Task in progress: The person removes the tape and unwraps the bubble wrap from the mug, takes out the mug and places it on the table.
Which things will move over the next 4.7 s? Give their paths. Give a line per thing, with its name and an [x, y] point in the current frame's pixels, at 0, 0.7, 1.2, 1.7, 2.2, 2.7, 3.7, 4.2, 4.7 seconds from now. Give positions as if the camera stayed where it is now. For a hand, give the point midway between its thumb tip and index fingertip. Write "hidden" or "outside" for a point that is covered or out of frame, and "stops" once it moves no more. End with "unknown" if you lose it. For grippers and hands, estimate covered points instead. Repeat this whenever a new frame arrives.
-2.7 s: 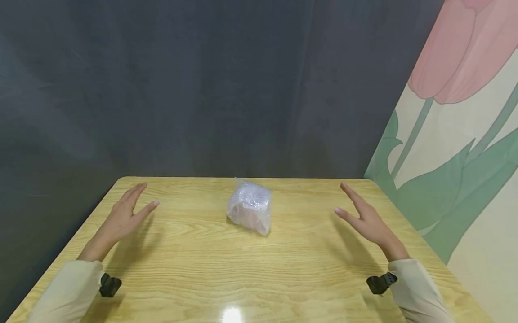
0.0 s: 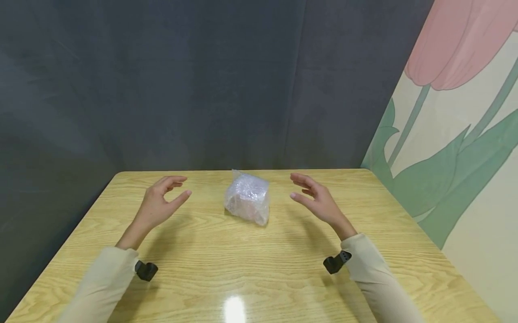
left hand: [193, 186] [206, 190] [214, 192] [220, 197] [228, 199] [233, 200] [248, 203] [252, 205] [253, 206]
right hand: [298, 184] [292, 183] [287, 184] [281, 186] [278, 187] [275, 187] [270, 186] [267, 186] [266, 187]

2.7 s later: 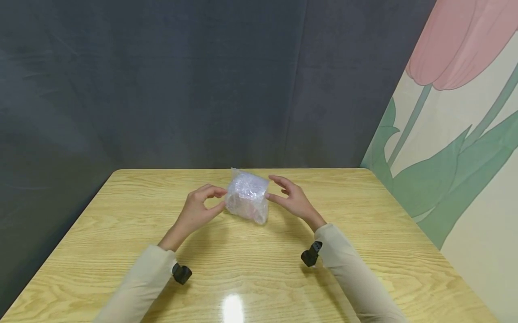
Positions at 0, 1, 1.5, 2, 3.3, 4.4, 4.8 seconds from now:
left hand: [232, 199] [247, 202] [251, 204] stops
right hand: [275, 186] [270, 185] [266, 185] stops

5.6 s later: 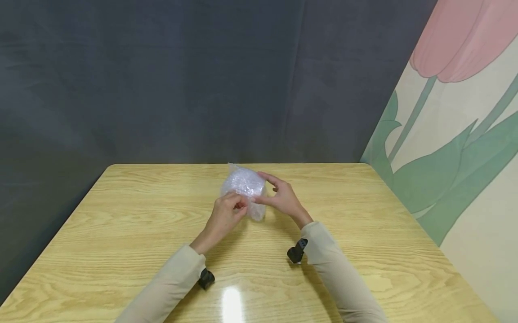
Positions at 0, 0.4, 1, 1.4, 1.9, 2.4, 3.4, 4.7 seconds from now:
left hand: [252, 207] [253, 208] [252, 211] [252, 214] [251, 216] [250, 219] stops

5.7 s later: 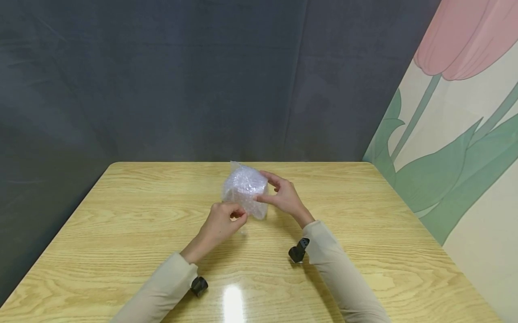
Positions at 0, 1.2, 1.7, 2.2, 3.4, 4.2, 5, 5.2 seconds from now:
left hand: [251, 217] [246, 207] [242, 193] [238, 186] stops

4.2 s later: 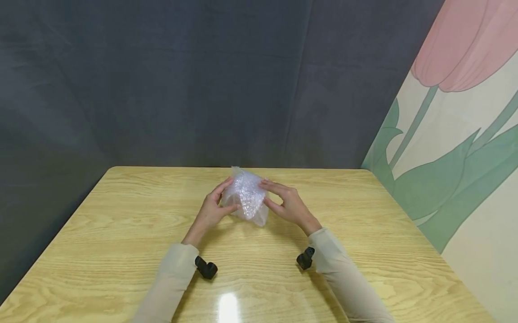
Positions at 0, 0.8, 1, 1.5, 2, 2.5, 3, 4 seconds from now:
right hand: [267, 193] [268, 192] [268, 191] [269, 185] [270, 182] [271, 179] [272, 174] [277, 163]

